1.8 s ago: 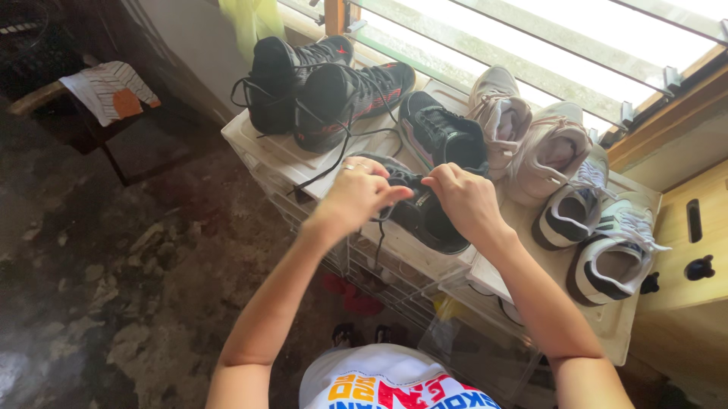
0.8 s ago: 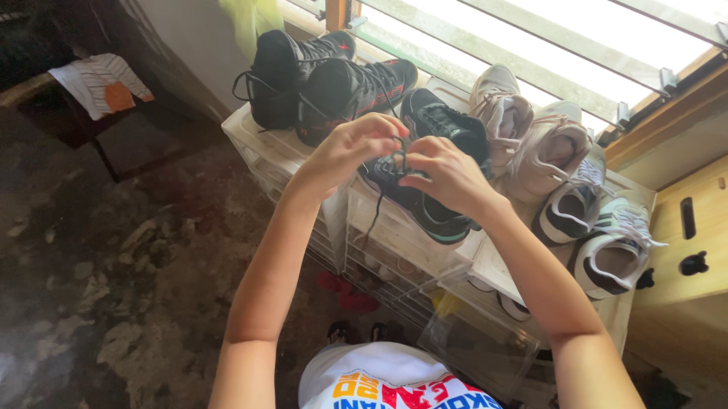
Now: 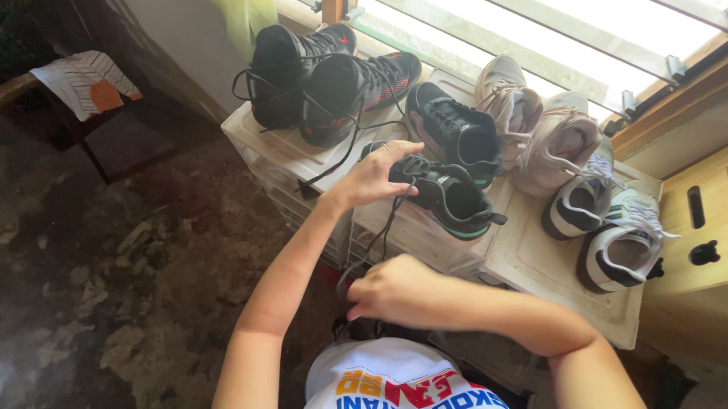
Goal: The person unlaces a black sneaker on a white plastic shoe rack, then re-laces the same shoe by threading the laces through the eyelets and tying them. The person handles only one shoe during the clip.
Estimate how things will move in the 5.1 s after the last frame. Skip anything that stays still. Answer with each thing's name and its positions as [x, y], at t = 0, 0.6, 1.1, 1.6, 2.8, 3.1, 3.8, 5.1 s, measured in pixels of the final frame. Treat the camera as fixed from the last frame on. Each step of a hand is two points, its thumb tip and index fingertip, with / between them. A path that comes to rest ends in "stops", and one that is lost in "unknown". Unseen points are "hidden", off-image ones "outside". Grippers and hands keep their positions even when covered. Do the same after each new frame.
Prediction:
black sneaker: [432, 191] [432, 194] [424, 182] [400, 136] [390, 130] [394, 125] [398, 124] [406, 127]
black shoelace: [382, 233] [396, 208] [414, 167] [422, 130] [424, 137] [465, 129] [480, 126] [434, 121]
left hand: [411, 192]/[420, 146] [411, 172]/[413, 176] [383, 142]/[358, 119] [437, 78]/[382, 32] [406, 46]/[406, 31] [394, 37]/[399, 32] [401, 35]/[408, 32] [417, 39]/[425, 34]
right hand: [359, 323]/[364, 303] [438, 173]/[423, 171] [436, 157]/[430, 158] [422, 144]/[420, 133] [474, 157]/[467, 160] [595, 84]/[554, 136] [622, 106]/[601, 133] [441, 109]/[446, 105]

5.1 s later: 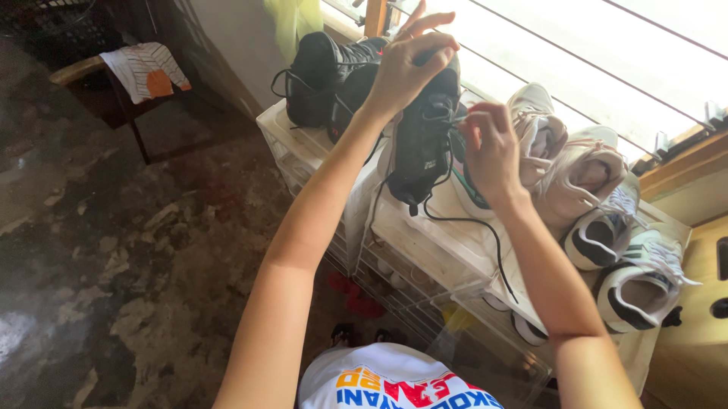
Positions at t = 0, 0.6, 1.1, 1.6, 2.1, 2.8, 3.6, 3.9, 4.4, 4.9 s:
black shoelace: [453, 131] [470, 114] [446, 165] [458, 130] [442, 169] [454, 153] [458, 160] [458, 158] [459, 152] [460, 152]
left hand: [446, 52]/[454, 49] [463, 59]/[470, 57] [475, 61]/[480, 58] [453, 47]/[460, 46] [457, 54]/[465, 53] [450, 51]/[459, 51] [486, 65]/[488, 61] [481, 65]/[486, 62] [474, 62]/[481, 61] [480, 66]/[485, 66]
right hand: [460, 120]/[466, 117] [499, 94]/[508, 95] [448, 128]/[438, 127] [487, 122]/[493, 107] [459, 118]/[448, 115] [472, 150]/[466, 145] [484, 128]/[487, 121] [461, 128]/[473, 125] [466, 140]/[459, 128] [479, 110]/[468, 96]

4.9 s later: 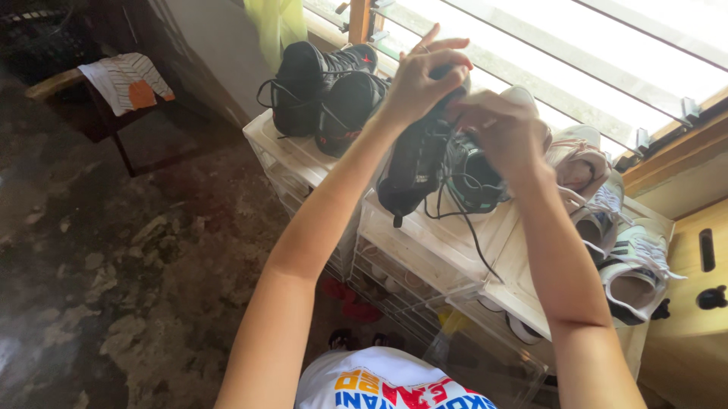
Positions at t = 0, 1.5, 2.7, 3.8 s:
black shoelace: [446, 159] [433, 159] [485, 119] [435, 136]
left hand: [461, 73]/[467, 72] [427, 58]/[437, 57] [462, 83]/[469, 78] [437, 68]/[439, 61]
right hand: [462, 117]/[451, 104] [430, 148]/[419, 137] outside [450, 114]/[463, 98]

